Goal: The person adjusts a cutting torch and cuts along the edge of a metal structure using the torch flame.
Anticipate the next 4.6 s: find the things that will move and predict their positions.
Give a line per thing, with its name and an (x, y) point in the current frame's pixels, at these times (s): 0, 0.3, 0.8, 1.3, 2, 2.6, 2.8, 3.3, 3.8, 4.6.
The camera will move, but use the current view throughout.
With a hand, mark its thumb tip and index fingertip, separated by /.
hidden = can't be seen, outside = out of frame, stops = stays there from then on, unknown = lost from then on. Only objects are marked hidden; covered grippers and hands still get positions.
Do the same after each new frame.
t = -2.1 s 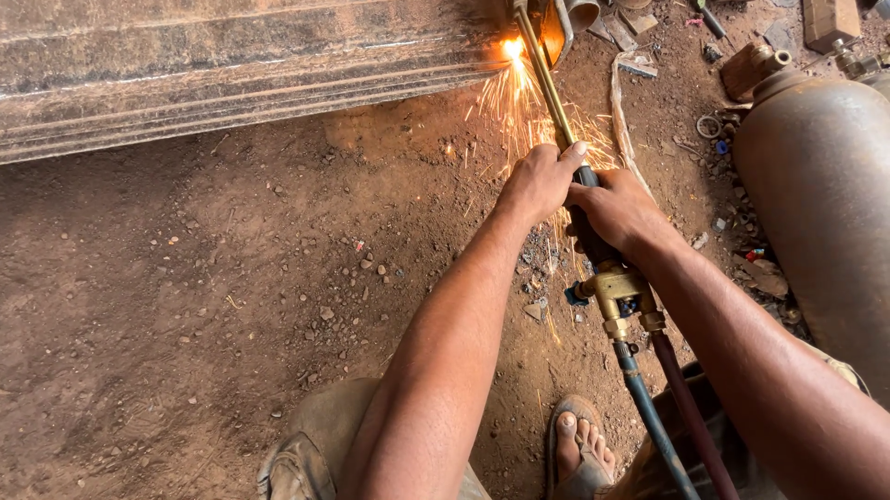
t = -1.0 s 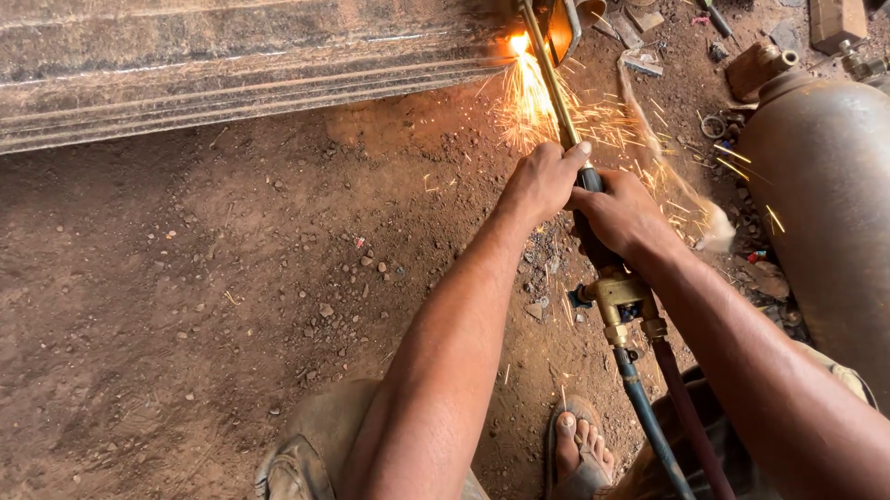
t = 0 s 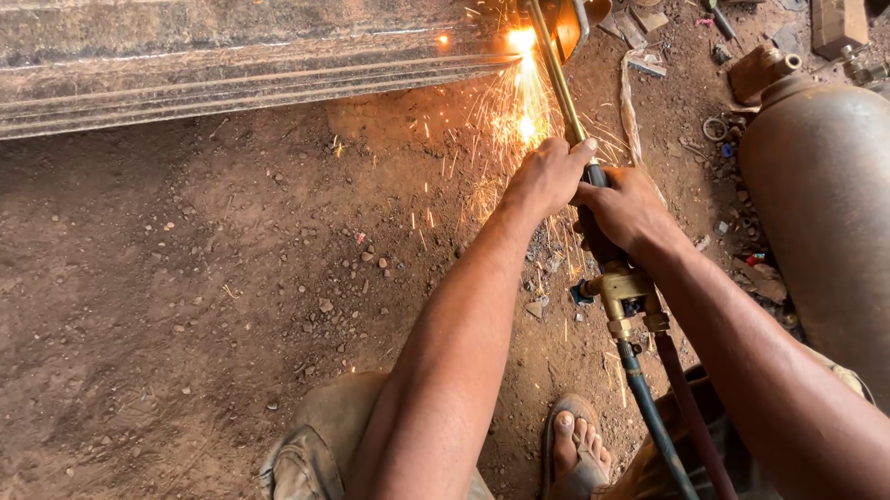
brass cutting torch with black grip and hoses: (594, 174) (595, 175) (596, 175) (596, 176) (581, 178) (536, 166) stops
left hand: (584, 142)/(570, 171) (586, 143)/(570, 171) (588, 142)/(572, 172) (587, 143)/(571, 173) (574, 146)/(564, 183) (530, 134)/(526, 167) stops
right hand: (573, 191)/(585, 213) (574, 193)/(587, 212) (574, 193)/(585, 213) (575, 193)/(585, 213) (560, 194)/(567, 211) (522, 181)/(530, 198) (520, 181)/(529, 202) (516, 183)/(521, 198) stops

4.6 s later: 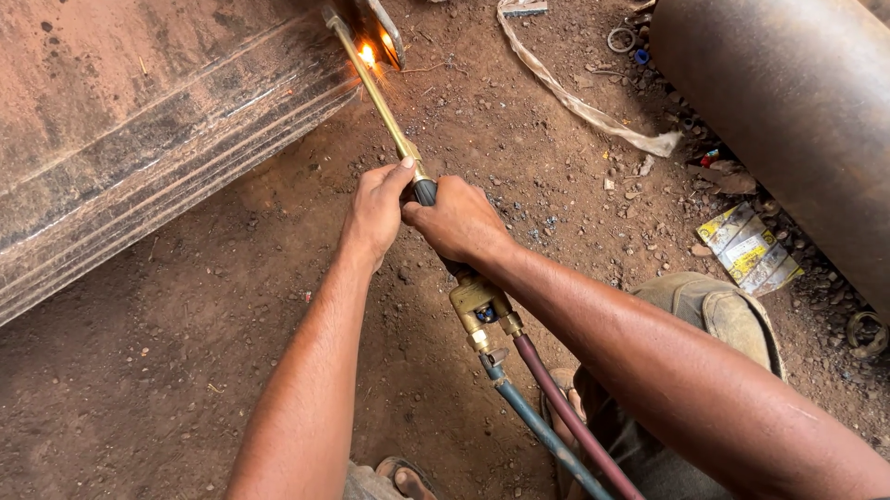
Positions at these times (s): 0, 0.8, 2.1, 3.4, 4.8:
brass cutting torch with black grip and hoses: (424, 190) (423, 191) (424, 187) (426, 187) (549, 179)
left hand: (408, 160)/(421, 193) (406, 158)/(417, 194) (407, 155)/(416, 191) (406, 158)/(418, 192) outside
right hand: (417, 215)/(431, 227) (415, 213)/(432, 227) (414, 209)/(431, 224) (417, 211)/(431, 217) (492, 177)/(486, 157)

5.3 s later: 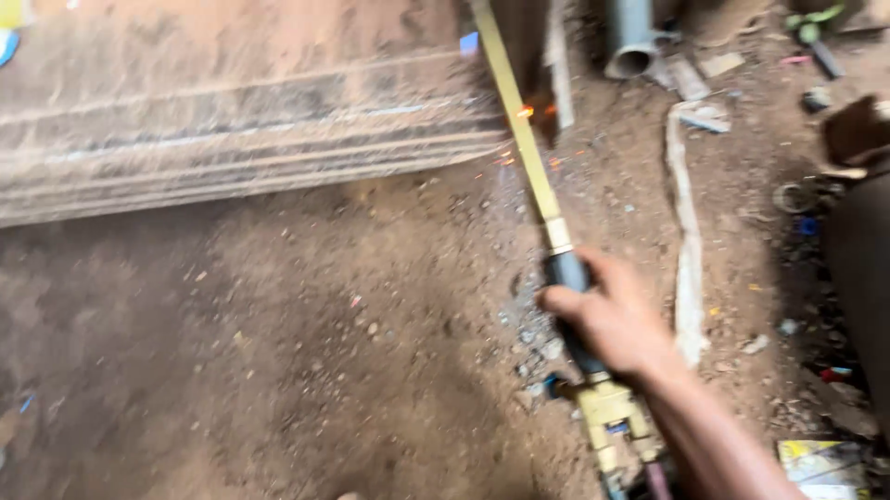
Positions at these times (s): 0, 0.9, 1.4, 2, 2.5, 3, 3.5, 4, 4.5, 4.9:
brass cutting torch with black grip and hoses: (565, 267) (546, 281) (515, 261) (525, 174) (539, 145) (495, 236) (528, 240) (537, 245) (541, 246) (549, 248)
left hand: (317, 438)/(302, 462) (306, 398)/(292, 416) (277, 360)/(267, 377) (304, 138)/(289, 112) (432, 179)/(428, 179) (502, 224)/(500, 236) (538, 226)/(528, 239) (539, 238)/(532, 252) (547, 240)/(544, 254) (557, 245)/(549, 254)
right hand: (543, 300)/(545, 281) (528, 310)/(538, 292) (490, 280)/(504, 276) (503, 191)/(518, 190) (519, 185)/(534, 167) (483, 251)/(484, 247) (509, 250)/(511, 262) (524, 252)/(524, 267) (527, 255)/(531, 266) (528, 261)/(533, 276)

